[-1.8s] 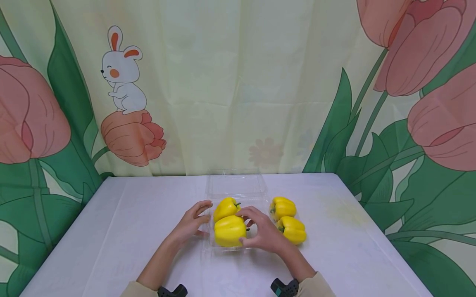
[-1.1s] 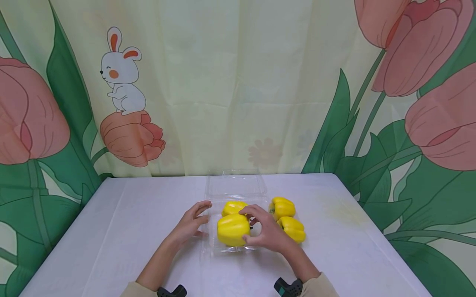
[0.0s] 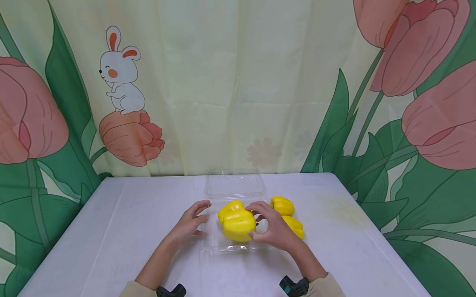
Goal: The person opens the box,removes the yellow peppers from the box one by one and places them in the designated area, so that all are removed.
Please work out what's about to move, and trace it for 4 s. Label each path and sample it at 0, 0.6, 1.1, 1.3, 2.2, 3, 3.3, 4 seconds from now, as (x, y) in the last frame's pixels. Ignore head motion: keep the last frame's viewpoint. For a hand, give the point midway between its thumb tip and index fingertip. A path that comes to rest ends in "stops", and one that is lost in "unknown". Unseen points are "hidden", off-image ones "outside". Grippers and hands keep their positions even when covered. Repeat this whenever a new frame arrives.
yellow bell pepper: (239, 226) (242, 222) (245, 221) (245, 220) (250, 218) (257, 215) (259, 214) (263, 212)
right hand: (249, 222) (251, 220) (253, 219) (254, 218) (259, 216) (265, 214) (268, 212) (272, 211)

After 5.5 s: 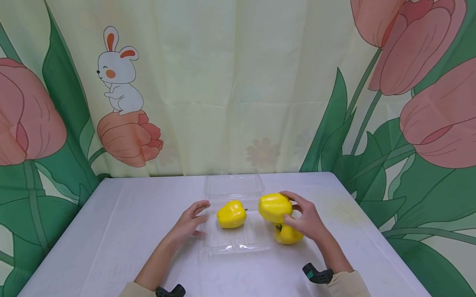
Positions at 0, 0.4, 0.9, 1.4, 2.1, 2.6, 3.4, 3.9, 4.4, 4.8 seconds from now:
yellow bell pepper: (275, 208) (279, 205) (283, 203) (291, 201) (300, 202) (301, 202) (306, 201) (309, 201) (307, 203) (305, 205)
right hand: (285, 205) (289, 202) (294, 200) (302, 198) (311, 199) (312, 199) (316, 199) (319, 200) (318, 201) (313, 203)

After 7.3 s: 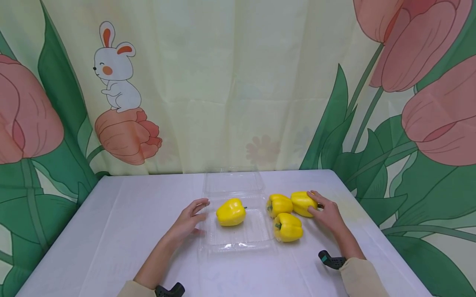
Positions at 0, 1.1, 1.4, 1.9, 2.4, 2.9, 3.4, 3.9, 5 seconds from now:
right hand: (312, 200) (312, 199) (311, 199) (309, 199) (309, 197) (306, 197) (302, 195) (295, 195) (284, 196)

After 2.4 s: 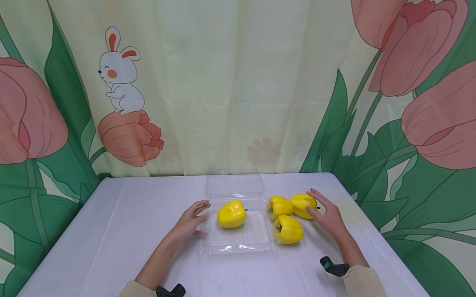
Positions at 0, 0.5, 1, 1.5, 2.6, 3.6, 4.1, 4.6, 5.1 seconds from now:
right hand: (310, 200) (306, 199) (302, 197) (295, 197) (284, 198) (276, 199) (274, 199) (269, 199) (265, 201)

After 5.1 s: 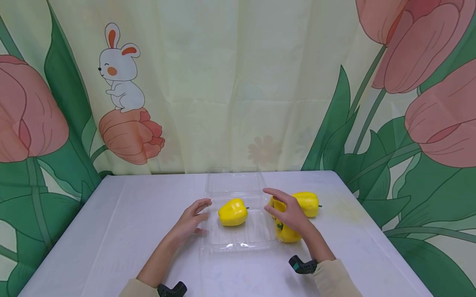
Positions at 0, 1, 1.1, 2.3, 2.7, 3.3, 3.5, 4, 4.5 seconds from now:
right hand: (266, 199) (260, 202) (259, 202) (249, 205) (246, 206) (243, 207) (243, 206) (241, 208) (241, 210)

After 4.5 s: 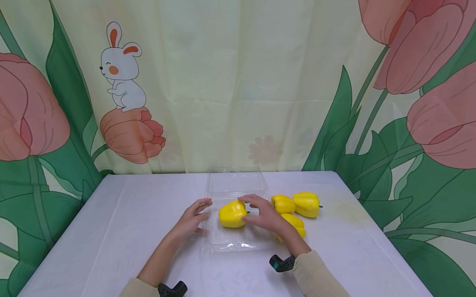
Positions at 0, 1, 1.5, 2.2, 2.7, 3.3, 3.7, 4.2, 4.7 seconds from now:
yellow bell pepper: (233, 214) (233, 216) (235, 216) (238, 215) (239, 214) (242, 212) (246, 213) (251, 211) (256, 209)
right hand: (241, 210) (241, 213) (241, 212) (244, 212) (247, 211) (251, 210) (255, 210) (260, 208) (265, 206)

